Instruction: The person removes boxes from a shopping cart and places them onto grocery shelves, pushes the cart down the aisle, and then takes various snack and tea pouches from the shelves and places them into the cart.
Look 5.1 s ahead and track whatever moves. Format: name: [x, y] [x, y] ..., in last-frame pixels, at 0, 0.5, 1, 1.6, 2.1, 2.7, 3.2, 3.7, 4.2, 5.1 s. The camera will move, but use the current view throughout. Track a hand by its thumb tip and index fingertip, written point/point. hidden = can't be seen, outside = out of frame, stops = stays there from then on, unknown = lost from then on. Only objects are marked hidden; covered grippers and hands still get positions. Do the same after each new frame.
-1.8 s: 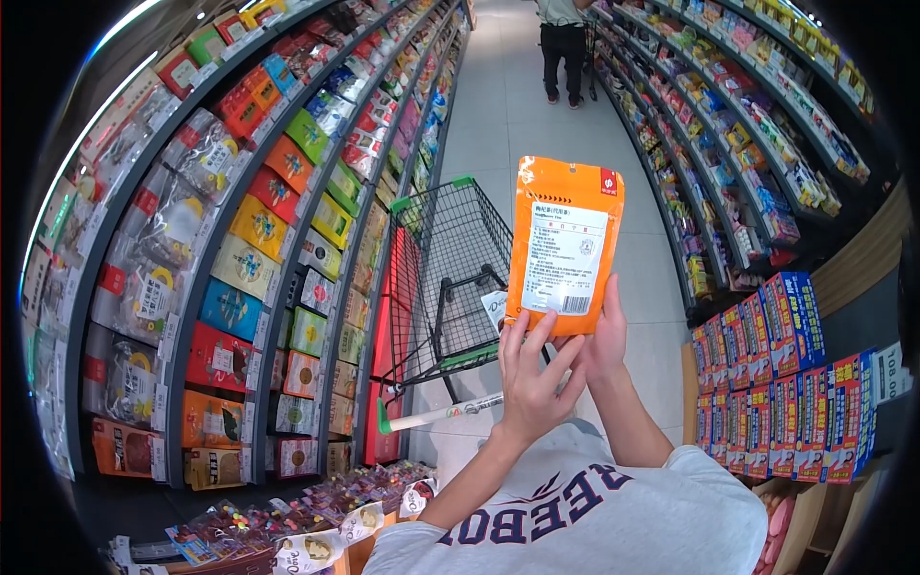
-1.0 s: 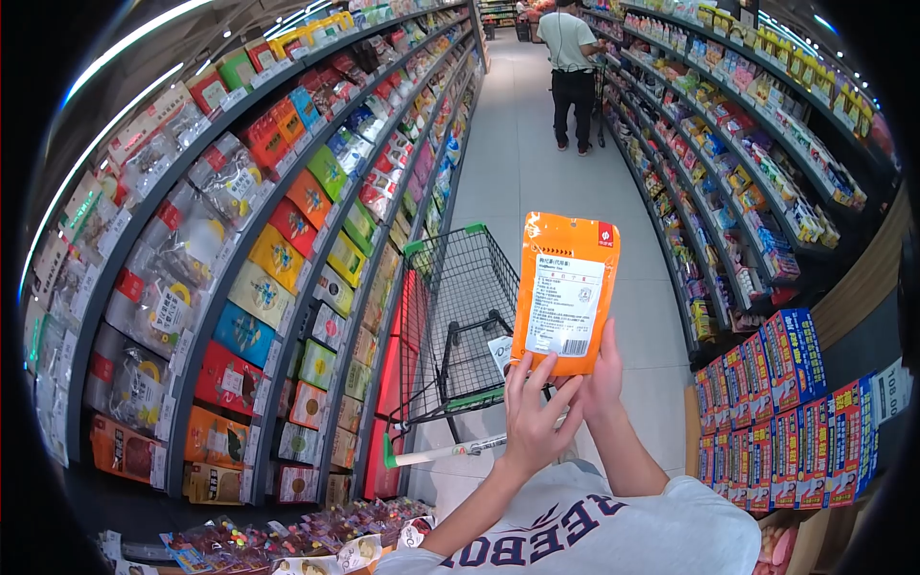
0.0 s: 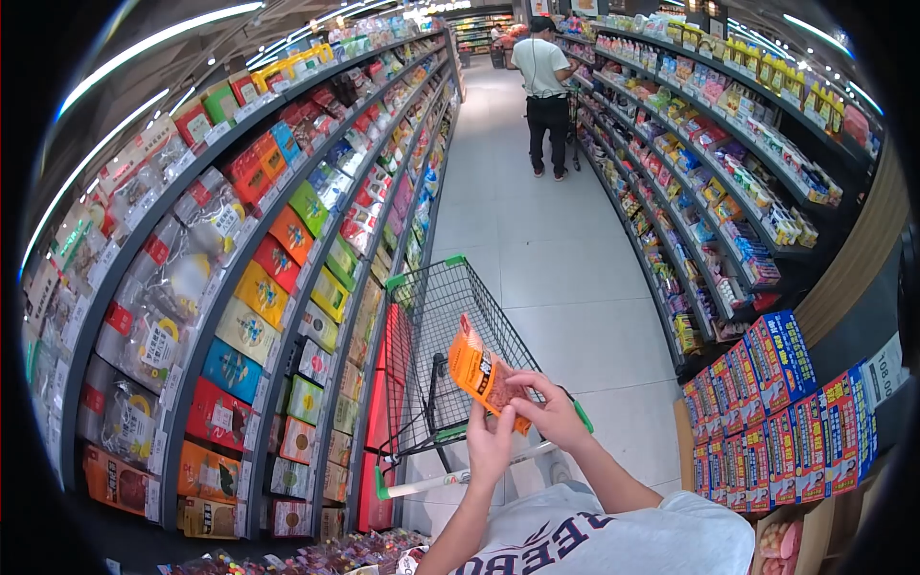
orange goji berry tea pouch: [486, 374] [494, 413] [497, 406] [525, 381] [520, 386] [497, 380] [489, 378] stops
left hand: [508, 409]/[494, 386] [482, 426]/[489, 420] [498, 432]/[491, 418] [491, 430]/[490, 422] [504, 445]/[500, 449] [501, 444]/[496, 443] [504, 445]/[498, 443] [506, 445]/[496, 445] [496, 446]/[488, 445] [243, 508]/[221, 542]
right hand: [515, 404]/[508, 385] [511, 432]/[513, 417] [516, 425]/[516, 411] [534, 405]/[537, 380] [528, 389]/[526, 381] [502, 376]/[507, 371] [508, 409]/[507, 404] stops

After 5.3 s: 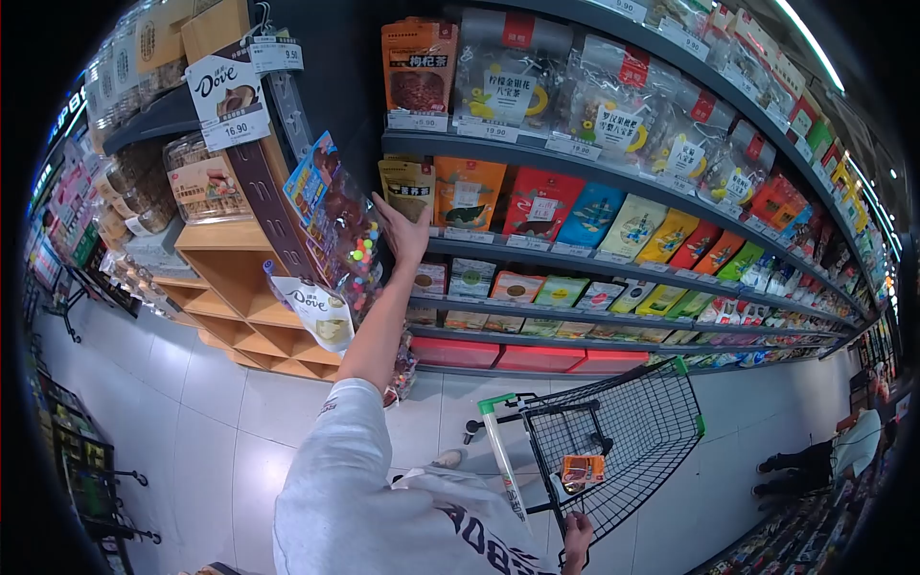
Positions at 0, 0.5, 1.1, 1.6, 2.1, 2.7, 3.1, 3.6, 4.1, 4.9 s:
yellow buckwheat tea pouch: [407, 188] [408, 186] [457, 235] [579, 444] [626, 504] [634, 542] [628, 558] [633, 562] [621, 550] [634, 563]
left hand: [431, 211]/[373, 193] [436, 208]/[380, 180] [483, 246]/[422, 215] [583, 485]/[577, 420] [602, 515]/[620, 483] [607, 562]/[629, 524] outside/[623, 540] outside/[619, 543] outside/[610, 554] outside/[615, 568]
right hand: [571, 516]/[570, 514] [572, 516]/[571, 516] [571, 515]/[574, 515] [554, 490]/[583, 477] [605, 530]/[619, 522] [611, 567]/[627, 556] outside/[628, 570] outside outside/[622, 570] outside/[628, 568]

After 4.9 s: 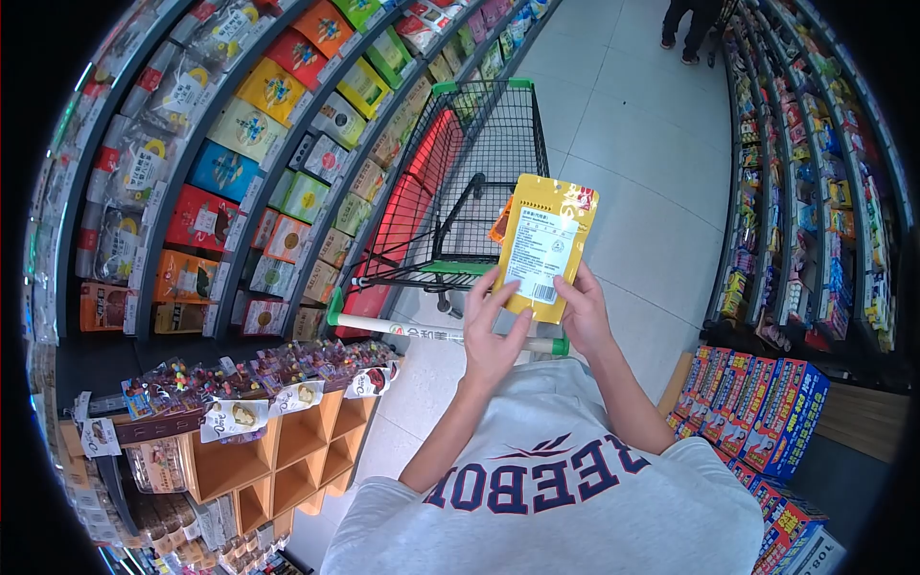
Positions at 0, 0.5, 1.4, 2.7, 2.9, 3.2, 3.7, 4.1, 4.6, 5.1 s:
yellow buckwheat tea pouch: [545, 246] [535, 244] [536, 243] [539, 248] [528, 239] [518, 249] [503, 235] stops
left hand: [527, 315]/[514, 281] [515, 305]/[488, 266] [517, 304]/[490, 265] [477, 314]/[467, 292] [470, 321]/[469, 310] [469, 321]/[470, 311] [471, 327]/[469, 319] [431, 317]/[423, 303] [341, 310]/[323, 302] [205, 254]/[195, 259]
right hand: [556, 278]/[552, 254] [552, 275]/[554, 245] [554, 273]/[556, 243] [539, 264]/[554, 249] [521, 243]/[541, 230] [511, 244]/[526, 237] [512, 256]/[519, 252] [454, 283]/[460, 279] [458, 290]/[465, 280] [451, 260]/[461, 267]

